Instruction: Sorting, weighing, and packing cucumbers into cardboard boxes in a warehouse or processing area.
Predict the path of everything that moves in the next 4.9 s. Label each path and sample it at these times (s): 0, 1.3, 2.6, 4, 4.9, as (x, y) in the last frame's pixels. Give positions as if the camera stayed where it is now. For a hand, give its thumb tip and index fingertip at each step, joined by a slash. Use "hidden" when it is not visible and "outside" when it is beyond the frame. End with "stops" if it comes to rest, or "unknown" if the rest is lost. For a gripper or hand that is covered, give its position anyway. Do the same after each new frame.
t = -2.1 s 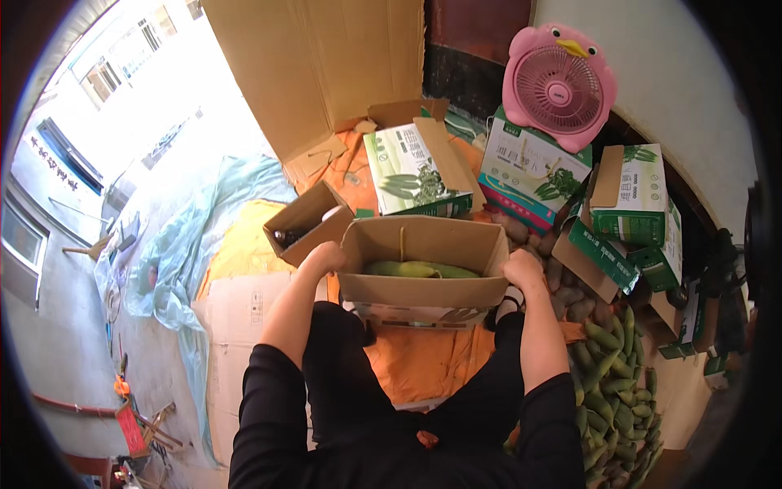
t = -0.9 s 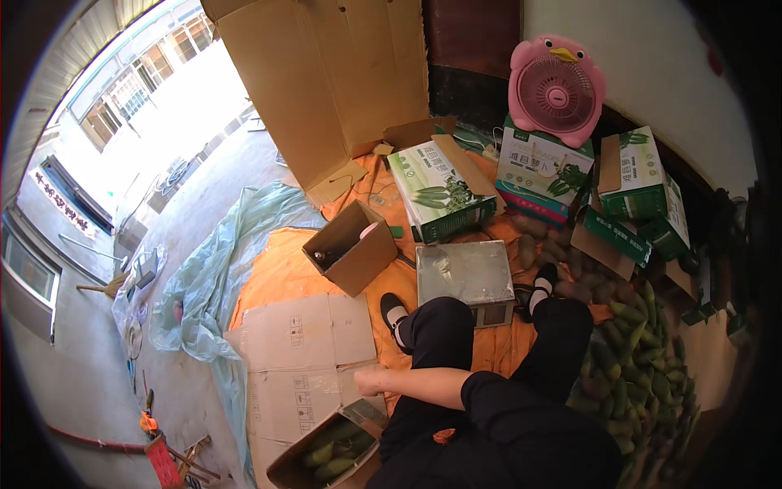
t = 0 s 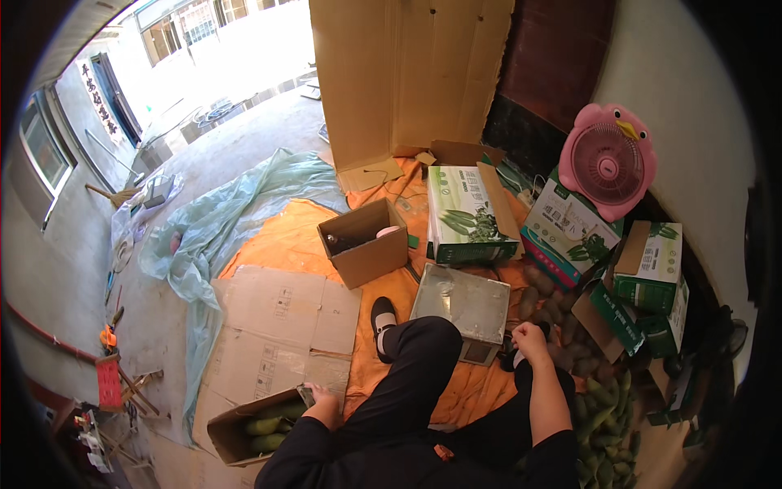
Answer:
green and white cardboard box: (648, 263) (648, 263) (654, 275) (527, 293) (489, 271)
left hand: (336, 402)/(331, 392) (427, 294)/(429, 288) (445, 312)/(445, 300) (477, 294)/(489, 300) (460, 303)/(464, 299)
right hand: (514, 332)/(515, 335) (586, 299)/(587, 295) (624, 284)/(627, 289) (555, 370)/(557, 362) (590, 394)/(594, 385)

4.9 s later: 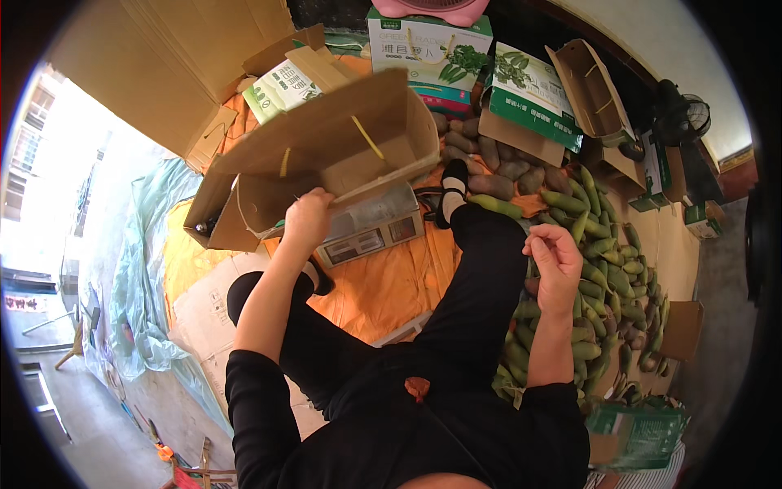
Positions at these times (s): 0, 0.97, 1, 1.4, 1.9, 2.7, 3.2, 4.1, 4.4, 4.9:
green and white cardboard box: (332, 159) (337, 175) (346, 174) (345, 175) (348, 169) (337, 172) (344, 176) (334, 171) stops
thick green cucumber: hidden hidden hidden (507, 320) (497, 348) (465, 159) hidden hidden hidden hidden
long green cucumber: hidden hidden hidden hidden hidden hidden hidden hidden (487, 357) (481, 321)
left hand: (326, 210)/(330, 202) (299, 248)/(300, 218) (303, 246)/(304, 218) (297, 227)/(293, 220) (296, 227)/(295, 208) (288, 228)/(287, 227) (290, 228)/(284, 221) (287, 230)/(284, 221) stops
right hand: (535, 241)/(534, 228) (504, 258)/(505, 251) (505, 268)/(508, 261) (501, 336)/(511, 324) (492, 361)/(507, 349) (463, 180)/(483, 138) (337, 188)/(335, 178) (496, 371)/(511, 362) (488, 371)/(504, 359) (485, 338)/(503, 323)

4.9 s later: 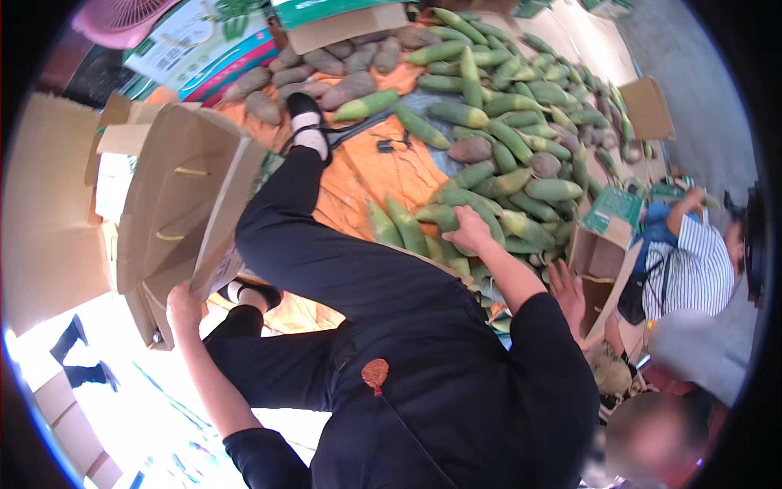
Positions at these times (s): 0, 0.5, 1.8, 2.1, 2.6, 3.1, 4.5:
long green cucumber: (440, 216) (410, 106) (223, 193) stops
plump green cucumber with thin stem: hidden hidden hidden (441, 212) (457, 208) (310, 113) (186, 253)
left hand: (196, 292)/(190, 284) (208, 282)/(206, 279) (200, 281)/(191, 267) (175, 317)/(187, 292) outside outside outside
right hand: (448, 236)/(457, 210) (386, 128)/(393, 88) (364, 163)/(364, 151) (446, 218)/(452, 203) (454, 223)/(460, 198) (311, 114)/(326, 44) (416, 192)/(414, 184)

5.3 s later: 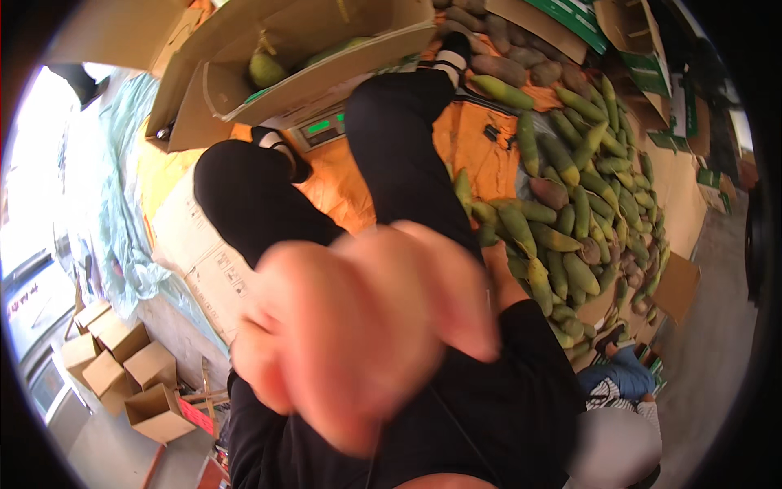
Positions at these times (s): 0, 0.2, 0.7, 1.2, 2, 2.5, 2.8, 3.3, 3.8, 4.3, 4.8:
green and white cardboard box: (312, 55) (312, 55) (312, 55) (296, 35) (307, 45) (313, 45) (311, 45) (304, 43) (306, 41) (301, 39) (295, 45)
green cucumber with pale tip: hidden (479, 232) (482, 210) (530, 49) (324, 61) stops
long light green cucumber: hidden hidden hidden hidden hidden (458, 199) (458, 199) (458, 199) (468, 178) outside (374, 56)
left hand: (302, 420)/(284, 427) (248, 297)/(242, 217) (247, 140)/(251, 125) (265, 128)/(246, 95) (265, 127)/(256, 94) (261, 126)/(255, 91) (258, 124)/(253, 91) (260, 129)/(253, 95) (266, 127)/(257, 95) stops
right hand: (474, 249)/(498, 242) (470, 247)/(493, 237) (472, 225)/(494, 211) (503, 51)/(545, 25) (510, 96)/(515, 89) (466, 218)/(474, 211) (438, 233)/(459, 219) (471, 199)/(477, 200) (458, 207)/(476, 197) (447, 24)/outside (378, 20)/outside

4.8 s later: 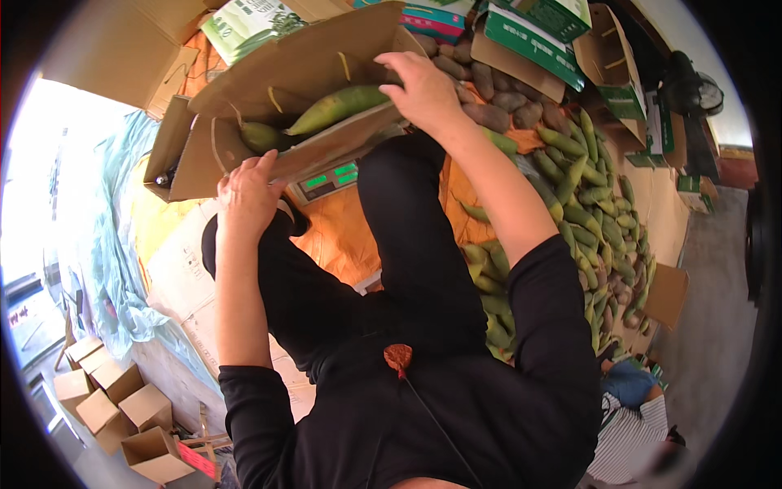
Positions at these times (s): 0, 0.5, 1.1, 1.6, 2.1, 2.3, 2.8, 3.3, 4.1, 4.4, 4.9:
green and white cardboard box: (305, 104) (324, 105) (315, 101) (312, 104) (310, 103) (310, 103) (312, 116) (316, 107) (310, 100) stops
dark green and yellow cucumber: hidden hidden (476, 252) (482, 236) (497, 86) (439, 63) (363, 91) stops
long cucumber with pale yellow tip: hidden hidden hidden hidden hidden hidden hidden hidden hidden (478, 241) (521, 128)
right hand: (387, 85)/(383, 59) (466, 249)/(470, 246) (467, 260)/(471, 262) (499, 237)/(496, 229) (557, 87)/(544, 95) (495, 39)/(477, 48) (453, 102)/(445, 98) (459, 231)/(459, 232) (458, 211)/(450, 220) (485, 222)/(478, 233) (605, 142)/(585, 153)

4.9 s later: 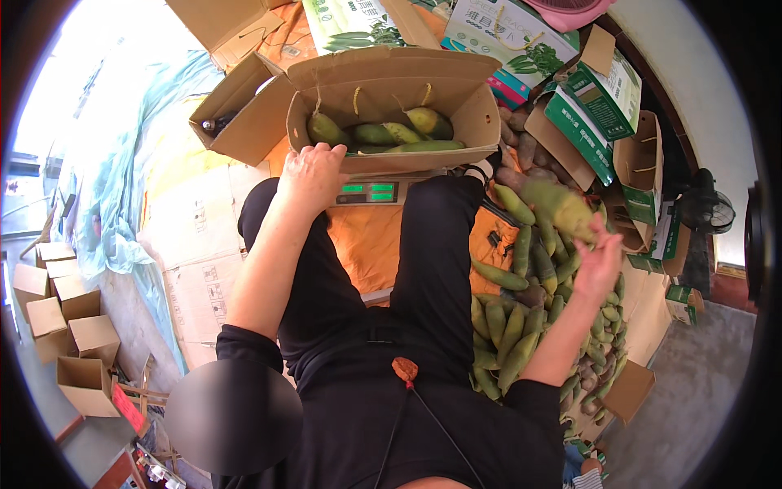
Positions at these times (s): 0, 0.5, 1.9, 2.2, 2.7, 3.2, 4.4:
green and white cardboard box: (393, 112) (397, 113) (401, 124) (399, 118) (393, 118) (390, 115) (326, 113)
long cucumber with pale yellow tip: (557, 205) (423, 127) (379, 135) stops
small green cucumber: hidden hidden (526, 347) (522, 342) (501, 293) hidden hidden
left hand: (345, 177)/(339, 156) (345, 179)/(343, 152) (338, 172)/(339, 144) (344, 173)/(342, 146) (339, 176)/(338, 149) (297, 142)/(287, 115) (230, 147)/(236, 144)
right hand: (621, 237)/(602, 241) (510, 108)/(492, 119) (517, 349)/(541, 355) (510, 349)/(530, 350) (493, 304)/(506, 294) (455, 302)/(468, 300) (439, 65)/(440, 66)

